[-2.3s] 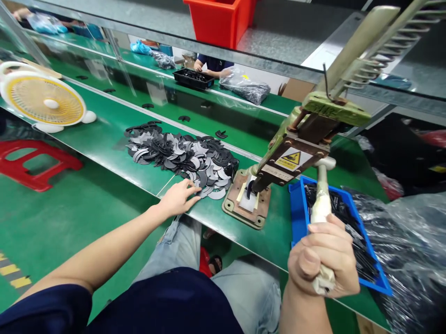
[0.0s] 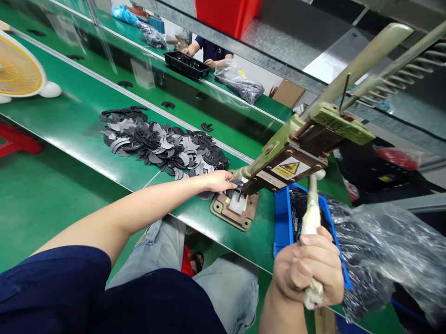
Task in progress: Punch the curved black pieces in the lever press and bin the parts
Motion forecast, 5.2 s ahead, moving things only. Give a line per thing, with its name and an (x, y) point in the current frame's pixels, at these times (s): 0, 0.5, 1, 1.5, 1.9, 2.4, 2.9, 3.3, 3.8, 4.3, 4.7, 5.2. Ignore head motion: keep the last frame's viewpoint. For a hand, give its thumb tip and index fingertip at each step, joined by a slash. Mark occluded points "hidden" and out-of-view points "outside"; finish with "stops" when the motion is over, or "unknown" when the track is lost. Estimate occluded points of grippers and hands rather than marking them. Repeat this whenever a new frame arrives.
tape-wrapped press lever: (311, 219) (321, 221) outside stops
black plastic strip: (240, 195) (240, 195) (236, 201) (237, 227) (233, 222) (238, 235) (240, 236) (248, 235) (243, 139) (247, 145) stops
curved black flat piece: hidden hidden (229, 197) (225, 225) (225, 229) (225, 235) (225, 232) (225, 233) hidden hidden hidden hidden
curved black flat piece: (236, 184) (233, 194) (236, 201) (232, 220) (231, 228) (236, 228) (242, 226) (239, 224) (242, 139) (247, 147) stops
left hand: (237, 188)/(232, 187) (239, 190)/(235, 189) (236, 197)/(223, 197) (240, 222)/(226, 219) (234, 224)/(221, 219) (238, 223)/(216, 222) (238, 220)/(217, 220) (239, 226)/(233, 223) (238, 144)/(240, 143) (216, 165)/(218, 161) (194, 213)/(197, 207) (197, 213)/(199, 210)
right hand: (305, 261)/(299, 267) (330, 268)/(317, 264) (270, 214)/(278, 203) (233, 223)/(232, 222) (233, 229)/(229, 224) (234, 233)/(231, 226) (233, 233)/(230, 227) (239, 232)/(238, 223) (264, 261)/(264, 251) (309, 252)/(316, 242) (305, 246)/(311, 236) (321, 243)/(326, 246)

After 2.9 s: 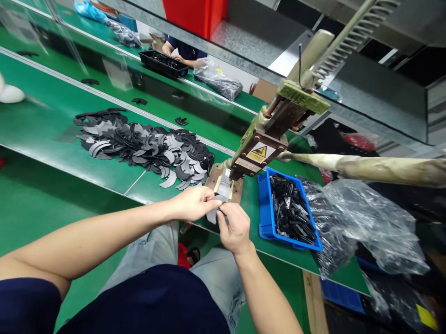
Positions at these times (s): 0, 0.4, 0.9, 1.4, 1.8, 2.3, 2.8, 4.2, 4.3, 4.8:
tape-wrapped press lever: (366, 167) (366, 167) (366, 167) (366, 167) (366, 167) (366, 167) (366, 167) (372, 178) (338, 189) (283, 193)
black plastic strip: (222, 212) (228, 209) (223, 132) stops
curved black flat piece: (220, 199) (217, 198) (221, 132) (222, 136) stops
black plastic strip: hidden hidden hidden hidden hidden (301, 220) (233, 230) (228, 180) (227, 180) hidden
left hand: (223, 204)/(205, 206) (223, 207)/(220, 207) (220, 138)/(222, 138) (200, 159)/(202, 154) (184, 205)/(187, 200) (187, 204)/(189, 201) (224, 235)/(232, 225) (222, 183)/(224, 185) (222, 183)/(224, 185) (192, 170)/(196, 167)
right hand: (220, 215)/(217, 210) (225, 214)/(223, 206) (249, 237)/(250, 230) (288, 225)/(294, 217) (285, 222)/(289, 213) (297, 216)/(301, 218) (236, 238)/(235, 229) (402, 187)/(357, 173) (345, 201)/(330, 200) (263, 231)/(268, 227)

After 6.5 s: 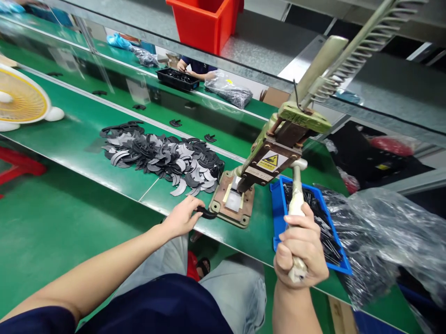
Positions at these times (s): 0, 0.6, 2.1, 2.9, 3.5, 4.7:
curved black flat piece: (206, 213) (203, 201) (231, 194) hidden hidden hidden
curved black flat piece: hidden hidden hidden (180, 187) (198, 201) (231, 183)
left hand: (201, 214)/(204, 208) (199, 203)/(202, 205) (238, 189)/(237, 188) (182, 193)/(174, 191) (198, 203)/(200, 203) (232, 188)/(226, 186)

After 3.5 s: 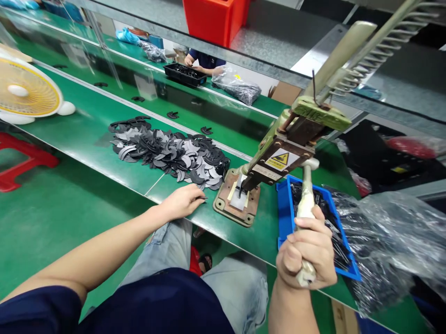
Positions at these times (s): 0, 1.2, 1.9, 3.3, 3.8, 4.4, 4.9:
tape-wrapped press lever: (306, 206) (305, 205) (413, 168) (445, 189) stops
black plastic strip: (241, 190) (241, 190) (238, 187) (237, 229) (240, 226) (240, 225) (240, 134)
curved black flat piece: hidden hidden (235, 189) (230, 233) (230, 237) (225, 229) hidden
curved black flat piece: (203, 199) (237, 181) (238, 181) (238, 215) (239, 215) (231, 213) (239, 134)
left hand: (203, 200)/(205, 200) (237, 186)/(232, 184) (239, 185)/(229, 184) (238, 223)/(221, 222) (239, 225)/(222, 225) (235, 219)/(233, 219) (238, 140)/(240, 137)
right hand: (289, 241)/(291, 251) (292, 240)/(292, 253) outside (238, 233)/(233, 228) (236, 234)/(232, 231) (242, 236)/(242, 226) (270, 260)/(269, 250)

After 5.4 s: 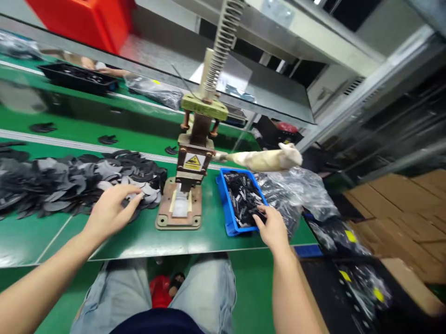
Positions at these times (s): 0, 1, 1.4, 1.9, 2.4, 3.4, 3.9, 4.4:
tape-wrapped press lever: (261, 161) (261, 161) (261, 161) (261, 161) (261, 161) (261, 158) (222, 194) (215, 191)
black plastic strip: hidden hidden (251, 198) (205, 224) (170, 246) (172, 195) (178, 195) hidden
left hand: (143, 197)/(144, 191) (140, 229)/(138, 226) (138, 225)/(138, 224) (179, 241)/(184, 226) (173, 249)/(179, 238) (170, 195)/(174, 194) (175, 195)/(181, 197) (121, 202)/(120, 199)
right hand: (256, 214)/(258, 208) (249, 207)/(250, 203) (255, 202)/(254, 199) (215, 218)/(217, 217) (186, 239)/(185, 237) (290, 179)/(266, 159) (221, 217)/(225, 223) (213, 227)/(215, 231)

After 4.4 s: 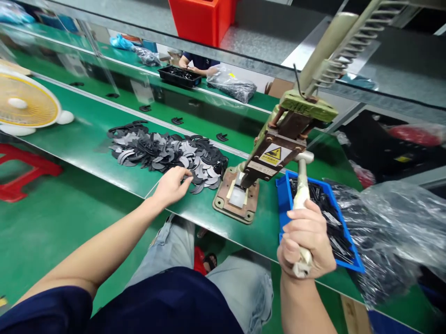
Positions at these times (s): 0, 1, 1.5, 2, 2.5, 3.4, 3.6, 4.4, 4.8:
curved black flat piece: (190, 178) (213, 182) (234, 189) (236, 189) hidden hidden hidden hidden hidden
curved black flat piece: hidden hidden hidden hidden (189, 187) (201, 196) (203, 194) (214, 184) (227, 177)
left hand: (193, 179)/(193, 177) (214, 189)/(210, 185) (243, 186)/(233, 185) (241, 189)/(240, 187) (186, 176)/(189, 173) (200, 202)/(195, 191) (200, 201)/(197, 195) (214, 190)/(210, 191) (229, 184)/(225, 182)

